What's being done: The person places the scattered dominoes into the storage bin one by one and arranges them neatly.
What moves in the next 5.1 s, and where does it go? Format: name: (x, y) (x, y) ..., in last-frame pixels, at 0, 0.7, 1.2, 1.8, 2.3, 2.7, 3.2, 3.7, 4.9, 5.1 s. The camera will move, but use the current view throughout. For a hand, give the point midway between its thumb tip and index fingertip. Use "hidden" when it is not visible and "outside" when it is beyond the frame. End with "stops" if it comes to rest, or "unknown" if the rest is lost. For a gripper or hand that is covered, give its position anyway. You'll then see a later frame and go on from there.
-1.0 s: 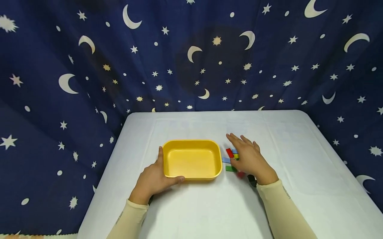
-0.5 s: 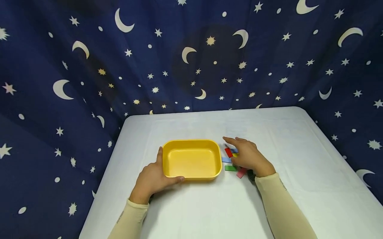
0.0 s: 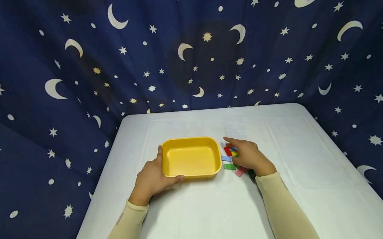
red domino: (227, 151) (227, 151) (228, 153) (231, 153) (227, 150) (214, 148) (188, 142) (183, 141) (166, 149) (165, 150)
right hand: (235, 150) (235, 150) (236, 151) (236, 152) (233, 149) (221, 147) (193, 142) (189, 141) (172, 149) (171, 150)

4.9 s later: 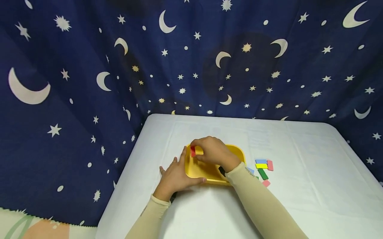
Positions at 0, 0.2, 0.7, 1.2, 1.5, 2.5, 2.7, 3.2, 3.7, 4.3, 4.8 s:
right hand: (199, 152) (198, 152) (197, 155) (199, 157) (198, 158) (199, 157) (198, 155) (205, 152) (220, 156) (251, 156) (265, 155)

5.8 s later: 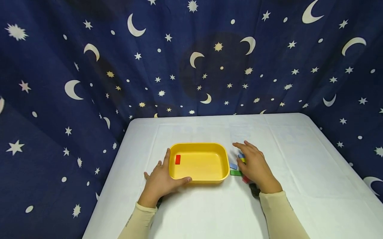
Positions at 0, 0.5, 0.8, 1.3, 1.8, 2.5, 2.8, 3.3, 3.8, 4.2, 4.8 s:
green domino: (236, 173) (236, 173) (236, 173) (236, 173) (234, 176) (233, 181) stops
right hand: (242, 153) (241, 158) (241, 158) (241, 159) (238, 162) (237, 171) (237, 171) (236, 172) (235, 171) stops

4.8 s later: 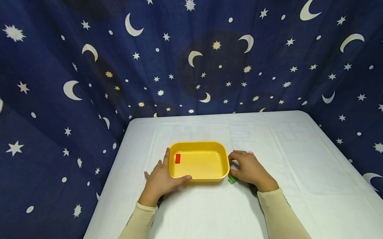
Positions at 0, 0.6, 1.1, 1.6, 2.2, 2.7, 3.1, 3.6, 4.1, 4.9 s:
light blue domino: hidden (230, 159) (231, 153) (231, 150) (231, 149) (230, 149) (227, 147) (219, 145) (206, 134) (189, 129)
right hand: (235, 167) (237, 160) (239, 154) (239, 150) (238, 150) (237, 150) (235, 149) (226, 146) (213, 136) (196, 130)

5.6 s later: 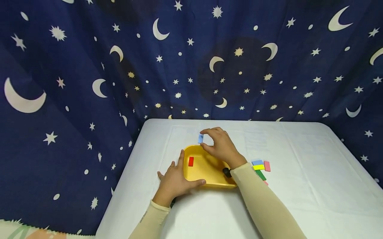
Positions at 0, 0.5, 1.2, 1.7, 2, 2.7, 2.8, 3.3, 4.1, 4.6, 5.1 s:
light blue domino: (200, 138) (193, 147) (193, 158) (196, 160) stops
right hand: (207, 139) (199, 148) (197, 158) (201, 159) (200, 159) (199, 160) (199, 160) (199, 160) (199, 160) (203, 159) (209, 154)

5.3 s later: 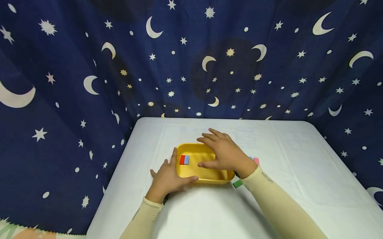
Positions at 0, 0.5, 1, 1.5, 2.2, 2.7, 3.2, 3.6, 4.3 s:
green domino: (238, 184) (238, 184) (238, 184) (238, 184) (238, 184) (238, 184) (238, 184) (239, 179) (238, 174)
right hand: (205, 152) (226, 150) (251, 148) (253, 151) (248, 160) (243, 172) (242, 177) (243, 176) (244, 172)

